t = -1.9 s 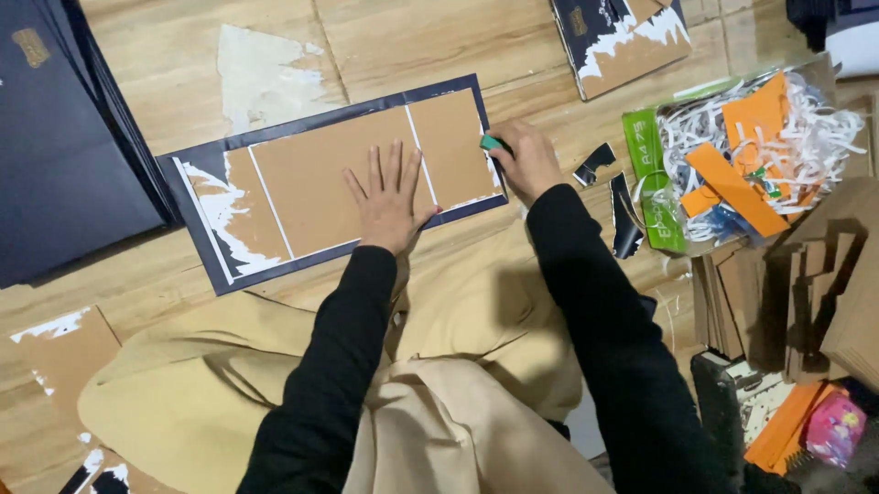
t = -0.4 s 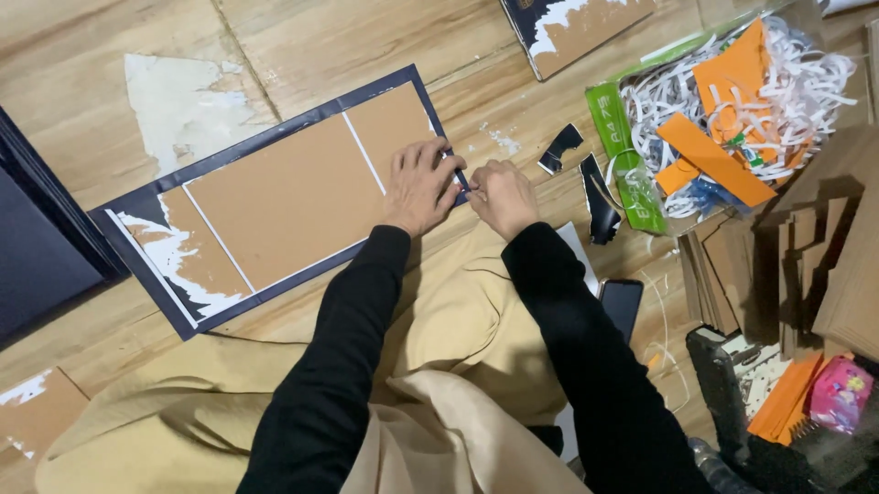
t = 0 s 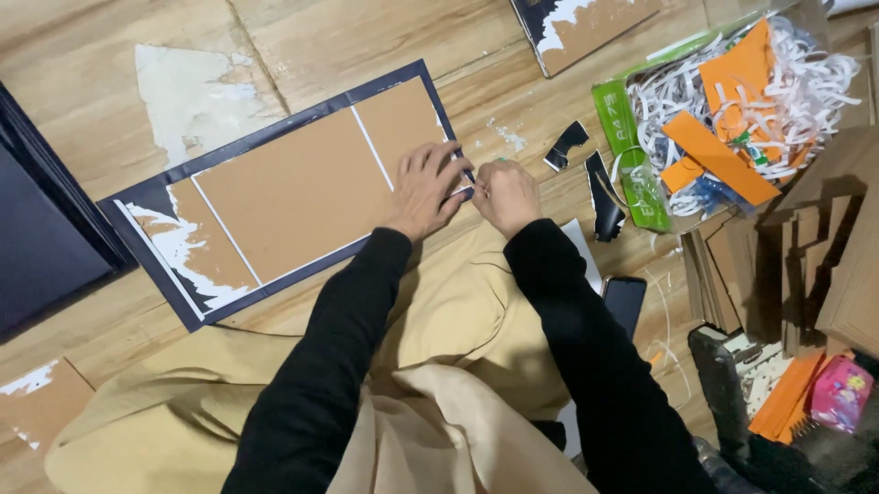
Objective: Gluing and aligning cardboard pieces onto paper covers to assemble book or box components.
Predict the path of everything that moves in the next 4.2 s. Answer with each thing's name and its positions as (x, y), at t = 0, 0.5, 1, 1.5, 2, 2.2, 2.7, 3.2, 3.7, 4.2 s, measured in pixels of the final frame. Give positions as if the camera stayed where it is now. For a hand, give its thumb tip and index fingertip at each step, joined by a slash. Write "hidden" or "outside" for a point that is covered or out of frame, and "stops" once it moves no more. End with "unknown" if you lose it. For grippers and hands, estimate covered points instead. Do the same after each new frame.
small green stick-shaped tool: hidden (517, 191) (495, 183) (482, 211) (480, 211) (487, 195) (488, 187) (467, 190) (504, 178) (474, 208)
left hand: (467, 196)/(468, 170) (467, 198)/(472, 183) (468, 201)/(465, 186) (453, 208)/(467, 164) (452, 212)/(464, 155) (451, 211)/(465, 154) (454, 205)/(457, 143) (438, 188)/(431, 129) (400, 217)/(373, 174) (383, 230)/(364, 190)
right hand: (478, 193)/(485, 193) (477, 197)/(478, 193) (500, 204)/(505, 185) (490, 223)/(489, 202) (490, 224)/(478, 201) (488, 215)/(486, 182) (486, 205)/(493, 165) (475, 206)/(462, 177) (498, 199)/(510, 152) (481, 225)/(474, 188)

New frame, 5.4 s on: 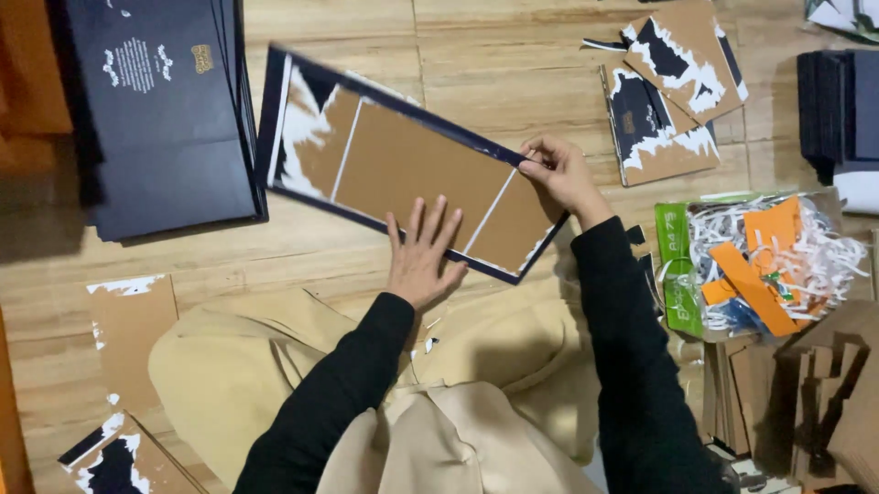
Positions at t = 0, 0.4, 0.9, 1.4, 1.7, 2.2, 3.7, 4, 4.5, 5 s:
small green stick-shaped tool: hidden (595, 261) (484, 185) (456, 204) (454, 122) (462, 241) (458, 34) (415, 22) (402, 26) (377, 30)
left hand: (463, 265)/(460, 215) (419, 245)/(410, 206) (415, 243)/(404, 202) (416, 243)/(406, 201) (416, 242)/(406, 200) (421, 244)/(410, 203) stops
right hand: (517, 171)/(519, 153) (520, 220)/(535, 216) (482, 197)/(489, 176) (461, 212)/(463, 200) (462, 140)/(464, 125) (467, 247)/(468, 232) (461, 50)/(468, 35) (423, 39)/(427, 24) (412, 42)/(413, 29) (388, 43)/(390, 31)

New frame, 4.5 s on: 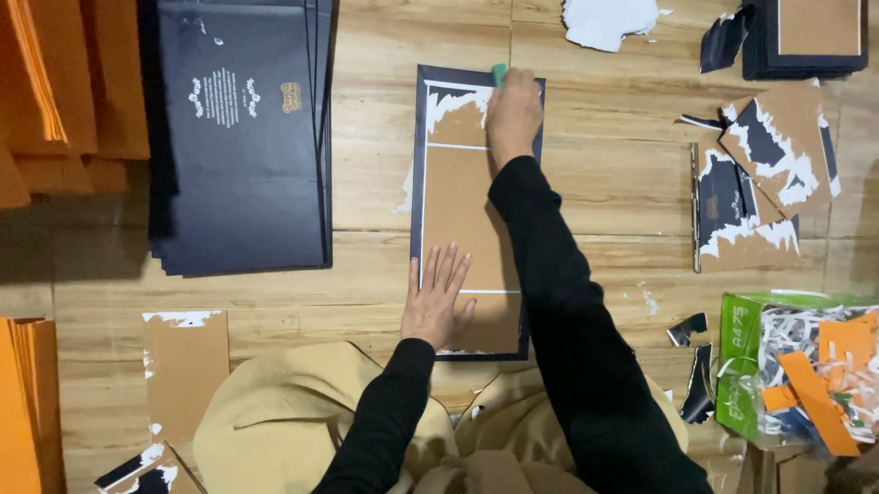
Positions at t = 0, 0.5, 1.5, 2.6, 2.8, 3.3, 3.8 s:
navy paper cover with glued cardboard panels: (475, 215) (475, 215) (475, 215) (475, 215) (475, 215) (486, 201) (403, 284)
small green stick-shaped tool: (500, 78) (475, 79) (511, 76) (520, 347) (586, 357) (598, 397) (598, 397)
left hand: (470, 302)/(465, 253) (472, 298)/(466, 251) (472, 296)/(468, 252) (464, 284)/(463, 253) (377, 262)/(393, 246) (417, 282)/(406, 266) (333, 361)/(385, 317)
right hand: (501, 91)/(506, 78) (477, 89)/(483, 78) (505, 98)/(516, 88) (519, 353)/(526, 337) (571, 355)/(590, 348) (523, 337)/(533, 328) (402, 473)/(395, 471)

